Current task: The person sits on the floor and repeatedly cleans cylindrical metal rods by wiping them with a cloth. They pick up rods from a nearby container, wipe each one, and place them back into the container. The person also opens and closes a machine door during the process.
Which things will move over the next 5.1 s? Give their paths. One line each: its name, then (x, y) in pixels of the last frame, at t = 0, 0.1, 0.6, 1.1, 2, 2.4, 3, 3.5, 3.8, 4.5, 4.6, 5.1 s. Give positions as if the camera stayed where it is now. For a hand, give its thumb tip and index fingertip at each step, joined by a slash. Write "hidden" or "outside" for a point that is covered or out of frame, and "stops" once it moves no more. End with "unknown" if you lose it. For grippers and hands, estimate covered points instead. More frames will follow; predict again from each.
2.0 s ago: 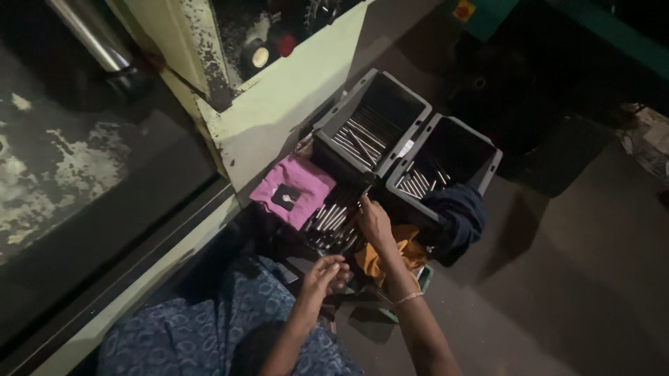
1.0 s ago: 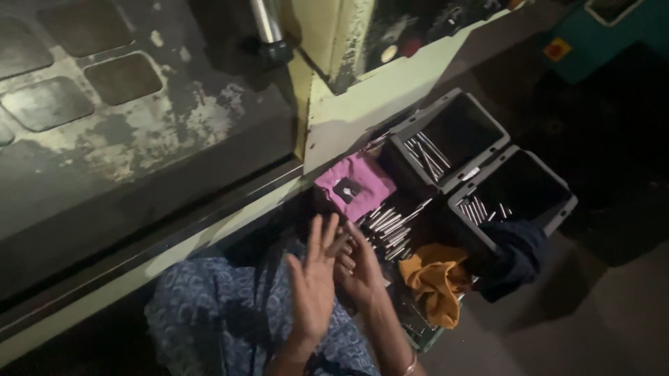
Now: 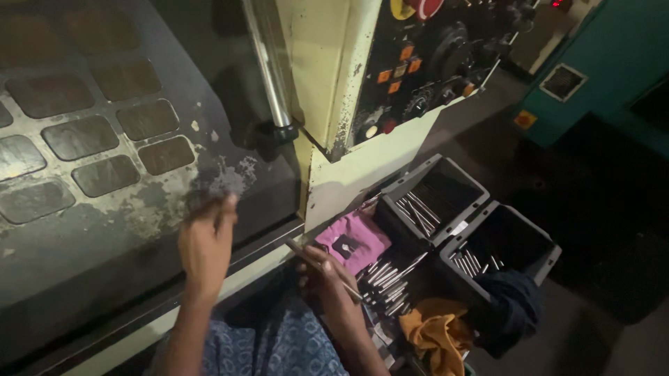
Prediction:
sliding machine door: (131, 172) (131, 172) (131, 172) (131, 172) (131, 172) (131, 172) (131, 172) (131, 172) (131, 172) (131, 172) (131, 172) outside
steel rod: (326, 272) (331, 268) (351, 264) (344, 254) (350, 237) (345, 252) (331, 237) (333, 245) (334, 244) (336, 246) (336, 246) (329, 249)
left hand: (230, 201)/(234, 205) (237, 173)/(235, 180) (287, 87)/(259, 70) (286, 85)/(261, 69) (287, 92)/(266, 74) (286, 92)/(263, 69) (286, 98)/(265, 75) (286, 95)/(263, 72) (287, 97)/(272, 78) (288, 97)/(270, 76) (288, 97)/(268, 77) (256, 105)/(229, 87)
right hand: (328, 263)/(309, 250) (335, 259)/(313, 245) (358, 258)/(337, 243) (351, 244)/(330, 231) (369, 222)/(332, 218) (364, 239)/(332, 236) (341, 225)/(316, 217) (345, 233)/(325, 226) (347, 233)/(328, 226) (344, 237)/(328, 226) (344, 235)/(327, 225) (338, 239)/(317, 230)

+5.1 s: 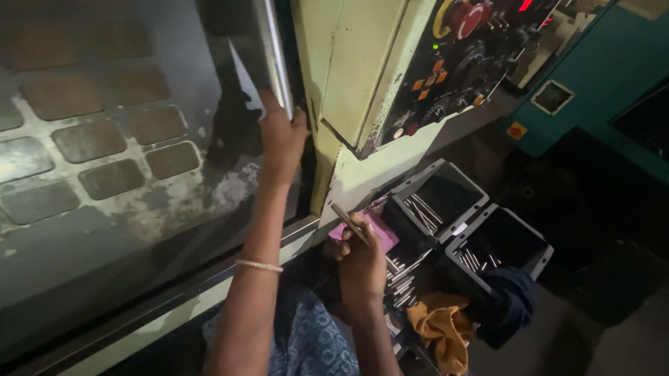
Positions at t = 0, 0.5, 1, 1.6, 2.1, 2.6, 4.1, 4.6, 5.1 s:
sliding machine door: (134, 175) (17, 200) outside outside outside outside outside outside outside
steel rod: (364, 237) (296, 223) (151, 198) (18, 166) (23, 151) (3, 156) outside outside outside
steel rod: hidden hidden hidden (6, 141) (62, 139) (47, 136) (78, 152) (72, 152) (67, 154)
left hand: (298, 106)/(275, 89) (171, 145)/(138, 115) outside outside outside outside outside outside outside
right hand: (372, 228)/(353, 220) (320, 211)/(300, 204) (222, 185)/(196, 186) (38, 119)/(20, 136) (81, 100)/(51, 105) (50, 101)/(33, 115) (39, 131)/(45, 126) (33, 130)/(40, 124) (15, 128)/(29, 120)

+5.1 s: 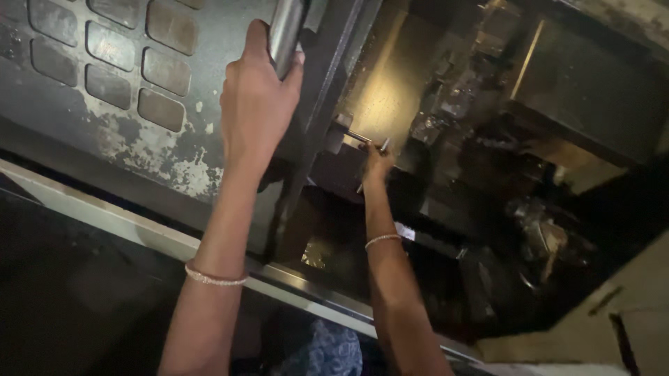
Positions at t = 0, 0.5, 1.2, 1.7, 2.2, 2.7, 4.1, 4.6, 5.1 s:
sliding machine door: (125, 104) (141, 137) (322, 231) (416, 268) (462, 270) (472, 297) (411, 295) stops
steel rod: (361, 138) (375, 162) hidden hidden hidden hidden hidden hidden hidden
steel rod: (374, 164) (377, 253) outside outside outside outside outside outside outside
small black square gauge: hidden outside outside outside outside outside (371, 375) outside outside
left hand: (298, 56)/(269, 38) (281, 142)/(283, 131) (376, 181)/(355, 175) (540, 257)/(512, 243) (648, 306)/(619, 278) outside/(660, 314) (376, 357)/outside (376, 362)/outside (386, 375)/outside
right hand: (367, 130)/(377, 130) (386, 219)/(383, 227) outside outside outside outside outside outside outside

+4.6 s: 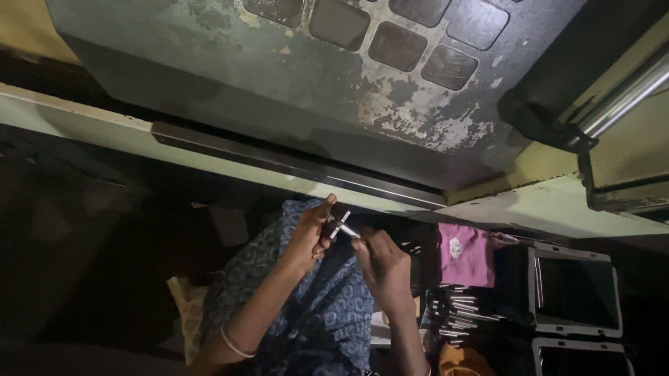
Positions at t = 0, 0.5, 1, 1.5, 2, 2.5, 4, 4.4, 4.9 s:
steel rod: (355, 236) (355, 247) (375, 277) (369, 287) (364, 264) (360, 267) (364, 265) (374, 286) (405, 257)
small black square gauge: (336, 223) (340, 237) (351, 242) (341, 263) (346, 245) (345, 251) (358, 247) (358, 235) (370, 244)
left hand: (330, 197)/(332, 223) (338, 204)/(340, 236) (342, 215)/(340, 244) (347, 240)/(361, 260) (346, 219)/(353, 232) (353, 221)/(358, 232) (368, 222)/(375, 231) (362, 210)/(370, 218) (345, 219)/(352, 211)
right hand: (357, 240)/(361, 232) (354, 249)/(355, 238) (351, 264)/(366, 278) (374, 284)/(367, 258) (369, 272)/(364, 261) (362, 272)/(363, 258) (343, 273)/(351, 257) (354, 268)/(367, 287) (395, 254)/(388, 254)

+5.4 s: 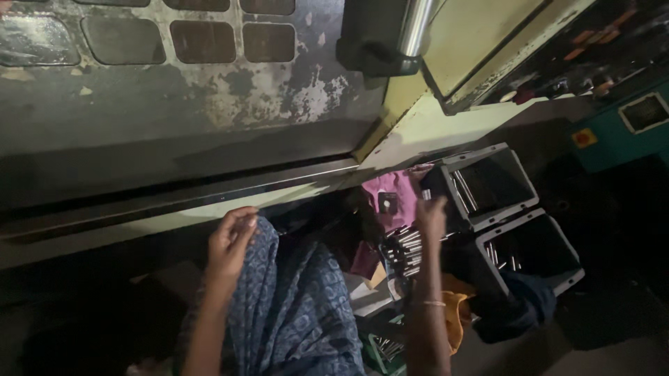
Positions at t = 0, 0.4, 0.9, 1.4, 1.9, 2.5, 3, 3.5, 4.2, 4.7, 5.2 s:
steel rod: (426, 198) (461, 181) hidden hidden hidden hidden hidden hidden hidden hidden hidden
steel rod: hidden hidden hidden hidden hidden (412, 256) (317, 196) (311, 217) (325, 232) (350, 225) (375, 230)
left hand: (254, 220)/(257, 211) (268, 226)/(274, 217) (264, 221)/(267, 213) (265, 222)/(270, 215) (269, 224)/(277, 218) (294, 225)/(299, 217) (272, 226)/(289, 203) (255, 214)/(268, 201) (267, 210)/(282, 227) (284, 190)/(297, 194) (366, 81)/(354, 49)
right hand: (417, 195)/(435, 196) (448, 153)/(440, 166) (444, 206)/(457, 207) (419, 238)/(423, 252) (416, 240)/(438, 256) (430, 242)/(423, 246) (331, 193)/(315, 197) (317, 211)/(305, 211) (330, 224)/(309, 222) (361, 213)/(337, 207) (386, 219)/(369, 205)

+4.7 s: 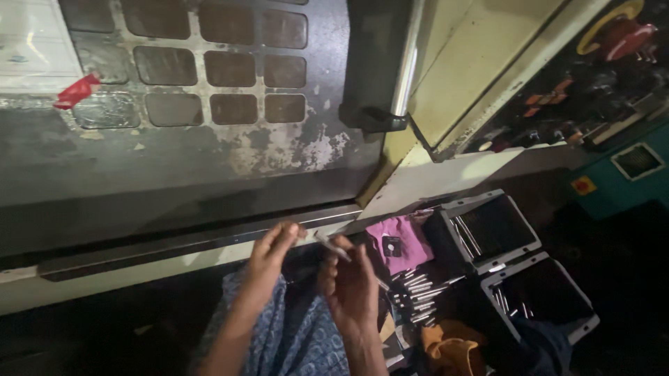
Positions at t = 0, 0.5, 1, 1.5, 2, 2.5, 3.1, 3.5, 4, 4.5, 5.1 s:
steel rod: (353, 262) (377, 268) (391, 242) (392, 252) (388, 250) (391, 253) (388, 255) (397, 250) (399, 249) (391, 250) (392, 254)
left hand: (294, 229)/(305, 234) (364, 136)/(353, 112) (415, 103)/(413, 98) (415, 108)/(408, 100) (414, 109)/(408, 98) (416, 108)/(409, 95) (413, 109)/(406, 94) (413, 109)/(408, 98) (411, 111)/(410, 96) (411, 111)/(406, 98) (409, 110)/(402, 103)
right hand: (363, 250)/(341, 245) (387, 257)/(371, 244) (410, 232)/(389, 219) (408, 247)/(389, 232) (402, 241)/(385, 228) (403, 241)/(389, 232) (400, 246)/(383, 231) (412, 246)/(396, 232) (408, 244)/(398, 231) (396, 242)/(387, 229) (395, 247)/(391, 238)

